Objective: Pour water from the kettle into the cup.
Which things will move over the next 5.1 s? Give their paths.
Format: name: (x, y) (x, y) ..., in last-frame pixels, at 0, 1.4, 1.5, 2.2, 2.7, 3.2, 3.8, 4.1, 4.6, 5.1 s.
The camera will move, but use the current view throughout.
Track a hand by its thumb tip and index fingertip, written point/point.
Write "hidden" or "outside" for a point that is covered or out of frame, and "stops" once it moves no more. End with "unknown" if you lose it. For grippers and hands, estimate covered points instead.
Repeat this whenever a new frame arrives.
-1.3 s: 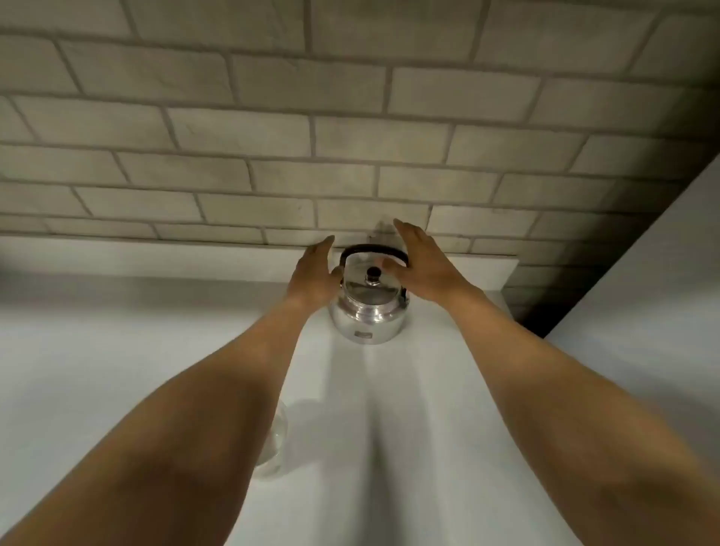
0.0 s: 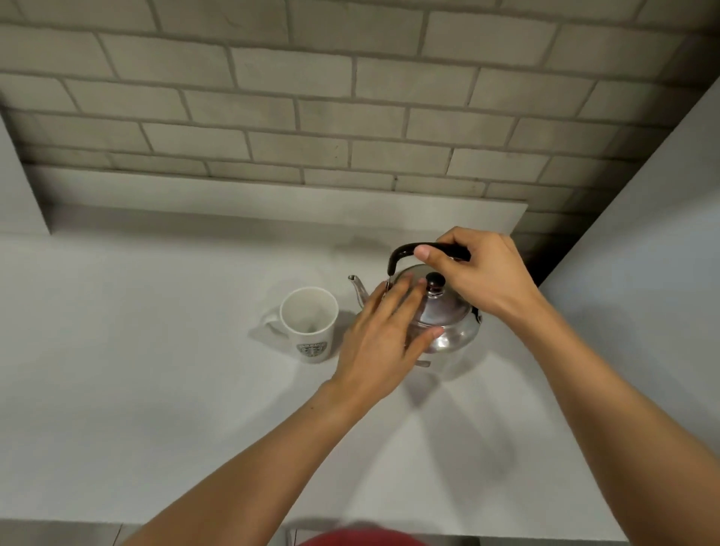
silver kettle with black handle: (434, 306) (429, 299) (431, 297) (438, 285) (442, 281) (441, 277) (439, 274) (438, 274) (433, 276) (427, 294)
left hand: (438, 324)/(418, 279) (409, 315)/(385, 270) (410, 314)/(386, 271) (419, 301)/(394, 262) (421, 296)/(397, 259) (418, 293)/(393, 257) (413, 290)/(388, 254) (411, 290)/(385, 254) (405, 292)/(381, 255) (406, 306)/(385, 265)
right hand: (419, 245)/(432, 258) (334, 246)/(335, 248) (334, 246)/(334, 248) (334, 237)/(339, 237) (335, 234)/(342, 237) (327, 235)/(336, 237) (318, 237)/(330, 236) (313, 239)/(325, 238) (312, 241)/(322, 239) (331, 237)/(336, 237)

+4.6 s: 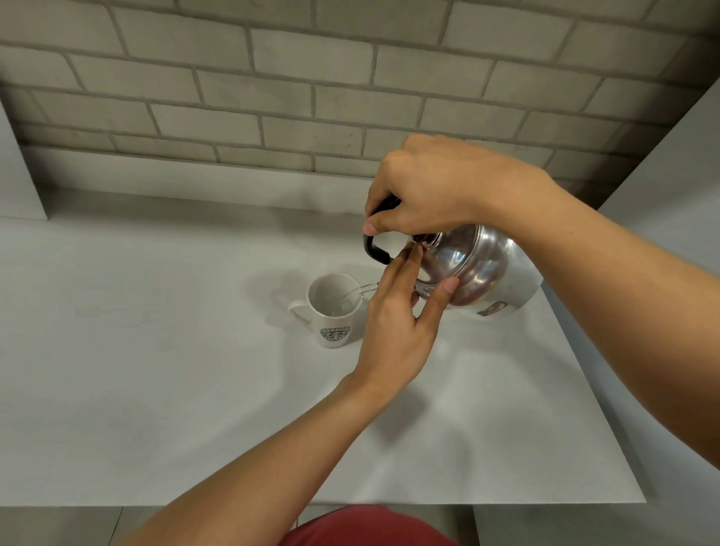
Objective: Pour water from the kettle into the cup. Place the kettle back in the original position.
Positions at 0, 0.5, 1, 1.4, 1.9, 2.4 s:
silver kettle with black handle: (469, 259) (460, 276) (465, 298) (464, 284) (424, 228) (404, 219)
left hand: (446, 273)/(416, 239) (444, 288)/(419, 250) (431, 265)/(411, 236) (432, 239)/(434, 234) (398, 187)/(396, 189) (380, 186)/(379, 189)
right hand: (358, 223)/(364, 223) (377, 220)/(377, 221) (464, 226)/(456, 219) (501, 234)/(490, 217) (462, 196)/(454, 197) (435, 190)/(430, 191)

